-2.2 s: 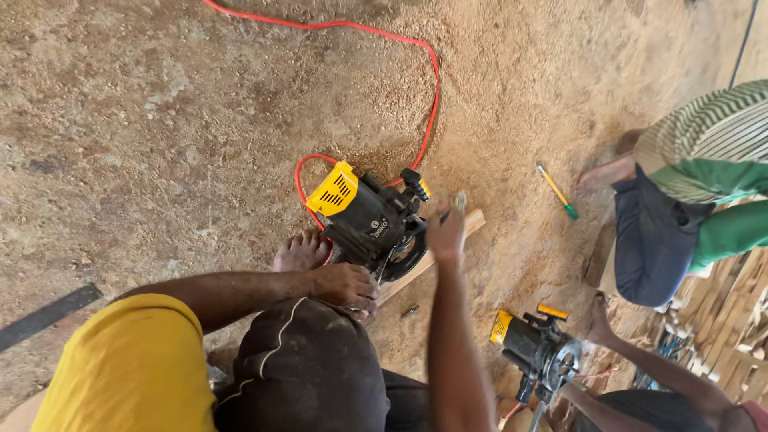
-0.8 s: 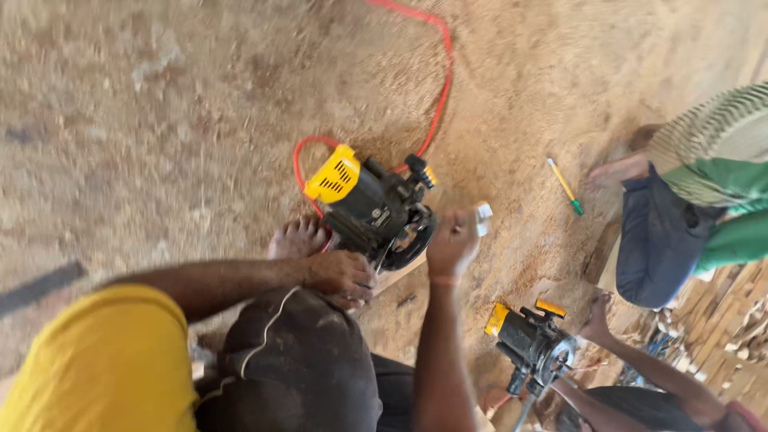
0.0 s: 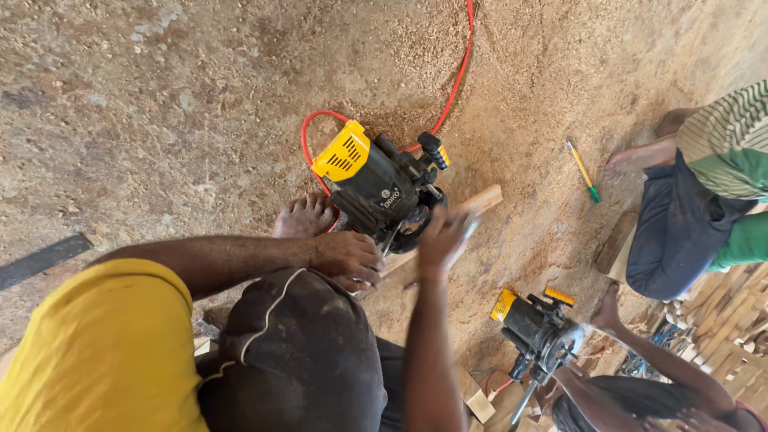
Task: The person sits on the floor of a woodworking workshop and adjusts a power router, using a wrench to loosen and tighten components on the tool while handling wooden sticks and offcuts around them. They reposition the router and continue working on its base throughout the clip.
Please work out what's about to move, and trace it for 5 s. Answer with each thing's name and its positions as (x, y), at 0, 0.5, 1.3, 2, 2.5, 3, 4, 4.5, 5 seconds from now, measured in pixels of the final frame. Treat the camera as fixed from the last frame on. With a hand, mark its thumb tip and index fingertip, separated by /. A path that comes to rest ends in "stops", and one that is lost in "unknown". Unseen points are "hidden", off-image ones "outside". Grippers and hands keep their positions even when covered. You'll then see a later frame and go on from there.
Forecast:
long steel wrench: (454, 230) (425, 255) (434, 249) (446, 248) (430, 244) (466, 237) (449, 246) (447, 233) (452, 237)
right hand: (439, 206)/(442, 214) (423, 245)/(421, 249) (437, 236)/(432, 241) (447, 231)/(443, 236) (433, 227)/(429, 235) (456, 219)/(456, 226) (448, 227)/(442, 235) (441, 209)/(444, 213) (452, 225)/(446, 228)

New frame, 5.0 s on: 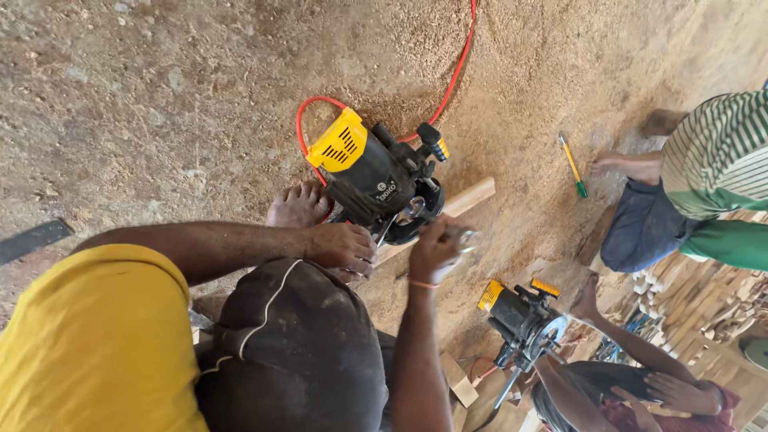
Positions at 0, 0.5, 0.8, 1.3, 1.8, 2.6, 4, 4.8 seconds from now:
long steel wrench: (446, 228) (428, 231) (475, 189) (410, 245) (467, 184) (414, 239) (463, 224) (424, 237)
left hand: (357, 279)/(366, 274) (357, 279)/(367, 274) (356, 282)/(368, 275) (359, 278)/(372, 271) (358, 280)/(372, 272) (372, 272)/(386, 262) (361, 279)/(374, 272) (368, 275)/(379, 268)
right hand: (447, 217)/(440, 219) (433, 218)/(432, 220) (477, 180)/(472, 184) (411, 244)/(409, 250) (466, 180)/(464, 183) (410, 244)/(412, 247) (468, 206)/(468, 211) (433, 226)/(421, 231)

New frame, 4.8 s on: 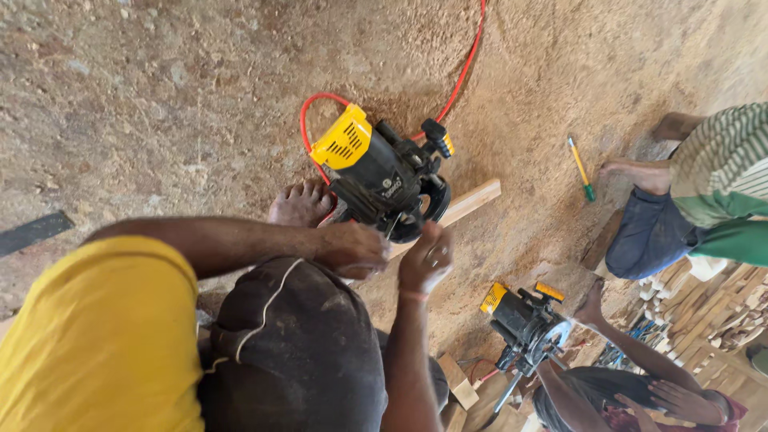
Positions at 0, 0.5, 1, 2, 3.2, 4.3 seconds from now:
long steel wrench: (427, 238) (457, 190) (486, 211) (421, 246) (403, 253) hidden
left hand: (370, 275)/(381, 268) (367, 276)/(377, 270) (363, 277)/(378, 272) (353, 279)/(359, 271) (359, 287)/(357, 281) (346, 285)/(345, 273)
right hand: (437, 226)/(424, 231) (460, 168)/(467, 166) (501, 193)/(509, 189) (423, 240)/(416, 236) (411, 268)/(398, 262) (423, 218)/(406, 230)

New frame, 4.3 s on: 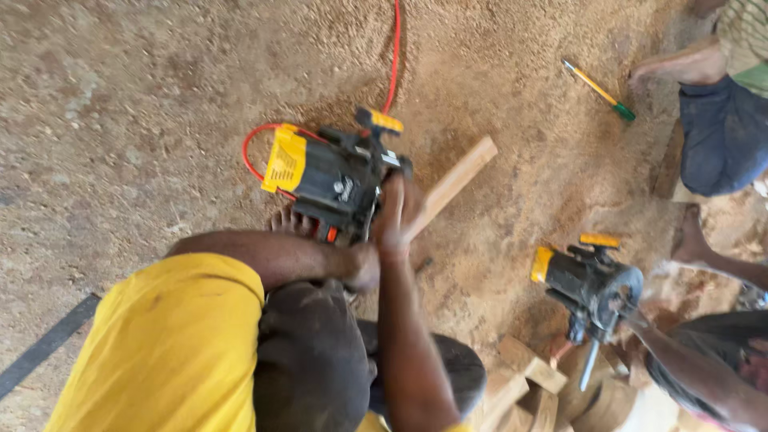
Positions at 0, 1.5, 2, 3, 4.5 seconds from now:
black and yellow power router: (336, 180) (313, 184) (341, 146) (343, 124) (368, 110)
long steel wrench: hidden (406, 259) (428, 236) (392, 210) (405, 186)
left hand: (369, 285)/(366, 273) (388, 198)/(399, 164) (321, 112)/(315, 82) (302, 188)/(311, 196) (366, 200)/(370, 204)
right hand: (395, 193)/(385, 210) (402, 276)/(408, 273) (416, 253)/(420, 255) (472, 224)/(470, 214) (412, 199)/(423, 209)

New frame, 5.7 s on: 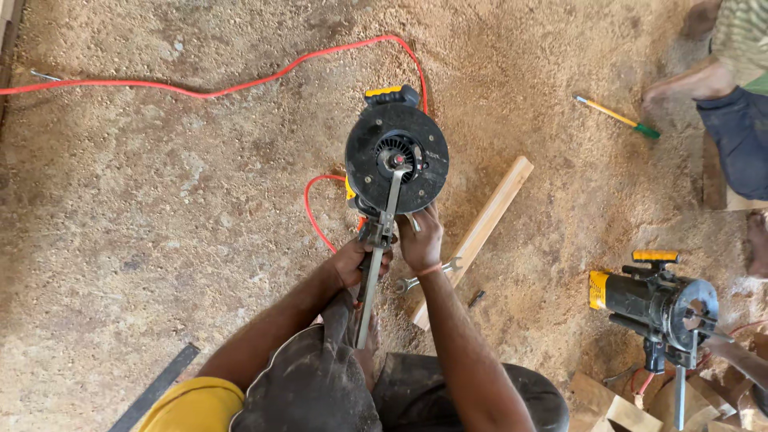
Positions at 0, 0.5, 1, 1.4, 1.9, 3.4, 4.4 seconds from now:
black and yellow power router: (395, 163) (397, 159) (395, 160) (392, 161) (394, 162) (348, 163) (348, 164)
left hand: (378, 244)/(389, 241) (373, 234)/(385, 245) (395, 267)/(376, 230) (392, 264)/(374, 231) (388, 265)/(381, 244) (302, 212)/(348, 228) (324, 225)/(347, 235)
right hand: (402, 213)/(402, 208) (392, 208)/(375, 211) (511, 209)/(488, 232) (425, 124)/(452, 102) (386, 195)/(370, 200) (378, 195)/(368, 208) (372, 206)/(377, 196)

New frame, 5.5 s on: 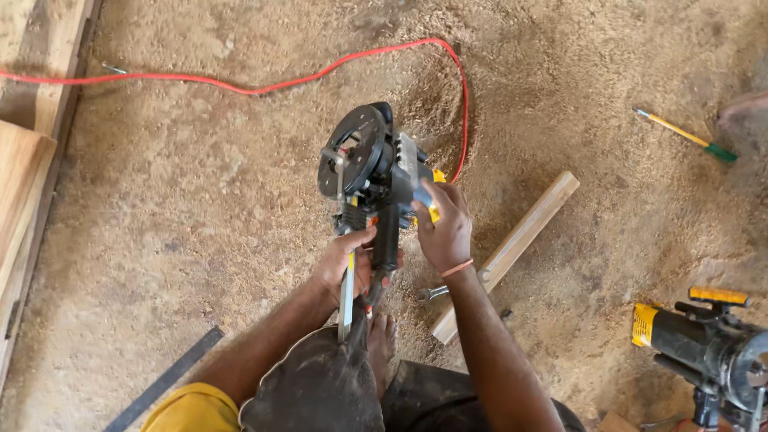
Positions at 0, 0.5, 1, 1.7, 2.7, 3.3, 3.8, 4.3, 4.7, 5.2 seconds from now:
black and yellow power router: (378, 166) (372, 163) (369, 162) (379, 156) (372, 161) (424, 138) (427, 135) (439, 115) (434, 120) (431, 131)
left hand: (373, 228)/(392, 234) (379, 234)/(398, 236) (371, 227)/(398, 236) (395, 232)/(402, 236) (383, 232)/(394, 235) (403, 239)/(388, 214) (411, 220)/(401, 191) (426, 196)/(420, 165) (419, 189)/(415, 176) (412, 211)/(406, 203)
right hand: (408, 207)/(416, 189) (392, 182)/(387, 177) (384, 192)/(399, 168) (390, 189)/(402, 176) (372, 128)/(379, 132) (452, 157)/(450, 141) (456, 141)/(452, 134) (462, 113)/(459, 119) (473, 83)/(481, 63) (471, 100)/(496, 69)

